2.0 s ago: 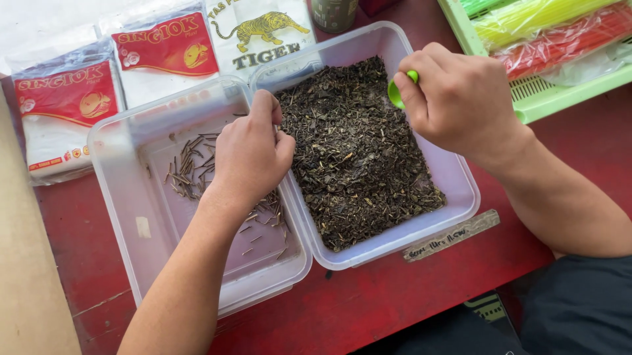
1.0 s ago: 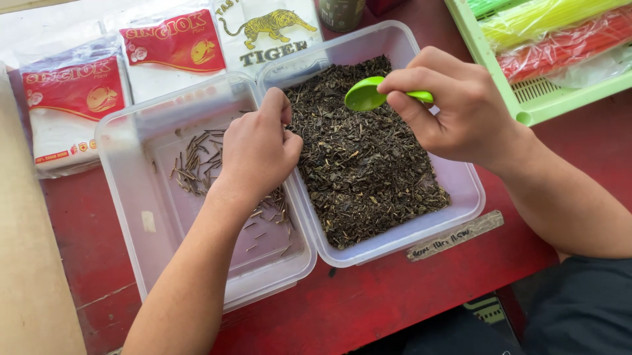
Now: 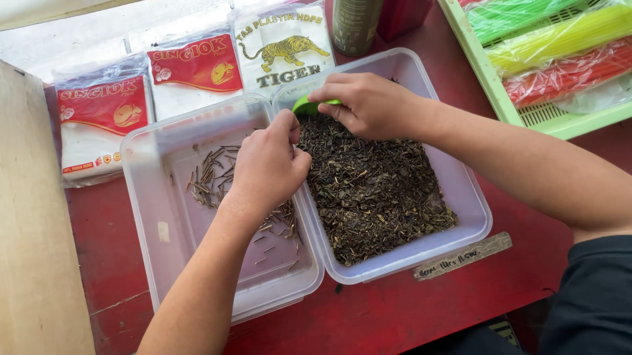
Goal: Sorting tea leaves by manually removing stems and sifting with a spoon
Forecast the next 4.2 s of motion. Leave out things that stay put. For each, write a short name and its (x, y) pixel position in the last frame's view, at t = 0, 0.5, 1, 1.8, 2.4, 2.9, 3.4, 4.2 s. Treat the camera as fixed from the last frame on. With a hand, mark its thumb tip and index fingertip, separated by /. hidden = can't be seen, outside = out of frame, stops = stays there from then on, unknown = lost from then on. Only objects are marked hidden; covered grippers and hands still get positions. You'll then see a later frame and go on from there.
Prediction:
green plastic spoon: (308, 105) (328, 125) (389, 169) (383, 119) (390, 128) (390, 132) (392, 130) (381, 136)
left hand: (298, 154)/(293, 141) (292, 146)/(291, 139) (294, 148)/(297, 138) (322, 158)/(325, 155) (322, 161)/(324, 159) (322, 162)/(324, 159) (322, 161)/(323, 159) (346, 160)/(329, 162)
right hand: (319, 106)/(312, 102) (345, 122)/(331, 124) (418, 188)/(398, 174) (411, 124)/(399, 114) (413, 112)/(402, 118) (414, 108)/(403, 116) (411, 109)/(402, 116) (406, 104)/(396, 115)

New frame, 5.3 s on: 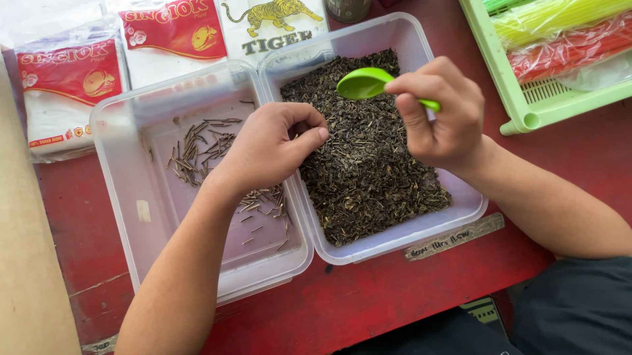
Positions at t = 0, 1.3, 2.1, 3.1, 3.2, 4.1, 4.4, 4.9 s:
green plastic spoon: (377, 83) (363, 122) (384, 131) (407, 136) (407, 144) (392, 154) (383, 158) (380, 137)
left hand: (324, 132)/(323, 141) (317, 139)/(321, 139) (323, 132)/(314, 144) (322, 140)/(318, 141) (320, 138)/(317, 140) (321, 134)/(308, 143) stops
right hand: (402, 95)/(393, 87) (387, 102)/(368, 118) (403, 93)/(392, 112) (437, 118)/(419, 125) (428, 109)/(415, 128) (395, 99)/(393, 126) (390, 106)/(389, 127) (404, 95)/(396, 109)

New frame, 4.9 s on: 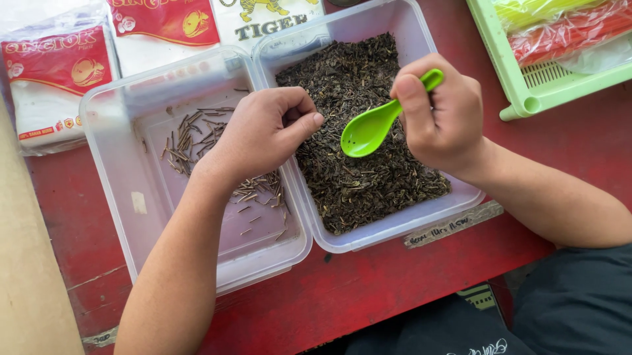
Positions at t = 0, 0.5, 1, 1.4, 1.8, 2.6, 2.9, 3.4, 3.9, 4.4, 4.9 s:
green plastic spoon: (380, 122) (377, 146) (383, 130) (386, 121) (387, 114) (387, 107) (387, 105) (388, 98) (380, 90) (367, 98) (367, 106)
left hand: (317, 119)/(306, 129) (318, 118)/(312, 125) (321, 114)/(301, 130) (312, 116)/(314, 125) (311, 122)/(315, 129) (311, 134)/(294, 152) (355, 139)/(325, 147) (330, 141)/(329, 151) (272, 148)/(260, 161) (254, 163)/(245, 173) (256, 172)/(248, 178)
right hand: (404, 78)/(397, 93) (391, 106)/(388, 120) (401, 69)/(397, 97) (409, 65)/(402, 90) (413, 60)/(405, 86) (420, 50)/(408, 77) (418, 58)/(407, 80) (427, 55)/(415, 75) (421, 66)/(393, 69) (387, 91)/(380, 85) (384, 96)/(377, 94)

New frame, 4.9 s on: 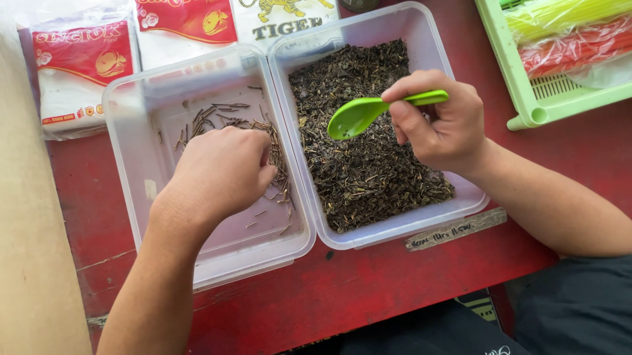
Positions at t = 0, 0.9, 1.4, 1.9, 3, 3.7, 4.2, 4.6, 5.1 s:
green plastic spoon: (373, 108) (367, 157) (384, 126) (373, 133) (377, 117) (374, 100) (366, 119) (369, 120) (371, 106)
left hand: (263, 167)/(255, 172) (315, 109)/(304, 120) (323, 122)/(308, 124) (334, 152)/(311, 128) (334, 144)/(319, 152) (325, 150)/(323, 151) (317, 138)/(316, 142) (317, 134)/(318, 145) (313, 144)/(315, 146)
right hand: (390, 99)/(383, 97) (382, 154)/(371, 155) (400, 117)/(392, 116) (386, 113)/(384, 115) (398, 96)/(394, 98) (392, 106)/(385, 101) (380, 124)/(374, 120) (387, 125)/(382, 118) (395, 118)/(388, 109)

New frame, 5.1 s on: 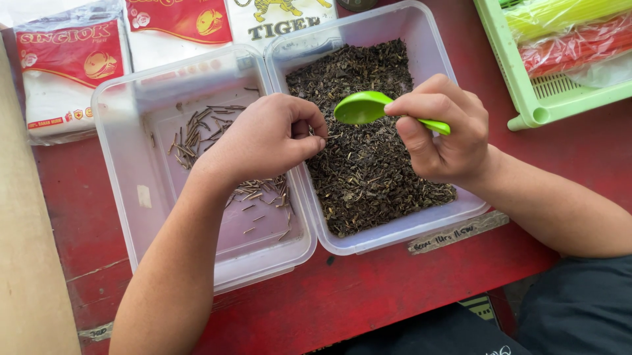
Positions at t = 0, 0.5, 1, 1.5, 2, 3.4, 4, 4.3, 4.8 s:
green plastic spoon: (377, 106) (377, 79) (373, 96) (381, 135) (386, 113) (376, 123) (373, 126) (379, 123) (380, 117)
left hand: (316, 146)/(318, 148) (313, 147)/(317, 147) (312, 149)/(316, 149) (306, 135)/(311, 140) (307, 144)/(308, 148) (318, 147)/(319, 147) (320, 144)/(318, 146) stops
right hand: (403, 118)/(394, 109) (397, 88)/(389, 79) (392, 97)/(382, 92) (406, 129)/(395, 127) (414, 109)/(404, 105) (405, 110)/(391, 113) (404, 121)/(391, 119) (410, 118)/(395, 115) (411, 108)/(395, 106)

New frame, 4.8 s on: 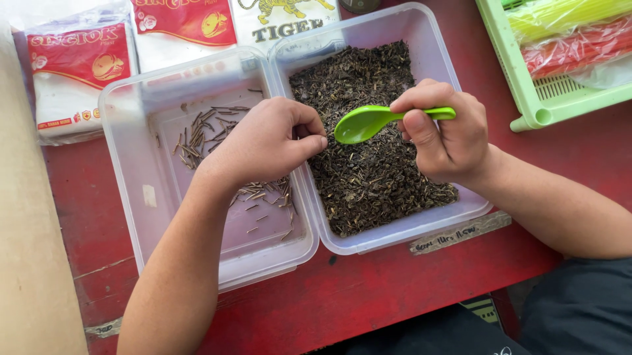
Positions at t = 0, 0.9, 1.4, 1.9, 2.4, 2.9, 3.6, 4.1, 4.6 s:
green plastic spoon: (380, 118) (365, 139) (369, 138) (377, 120) (380, 116) (368, 116) (395, 111) (390, 118) (389, 110)
left hand: (321, 143)/(322, 148) (299, 125)/(286, 137) (302, 113)/(307, 110) (304, 135)/(306, 138) (309, 120)/(306, 131) (315, 105)/(310, 122) (341, 97)/(331, 107) (275, 119)/(263, 137) (253, 146)/(255, 156)
right hand: (411, 110)/(395, 108) (382, 137)/(365, 127) (389, 154)/(374, 142) (398, 128)/(385, 119) (401, 124)/(387, 113) (388, 128)/(375, 118) (428, 85)/(412, 93) (416, 97)/(405, 104) (421, 95)/(405, 94)

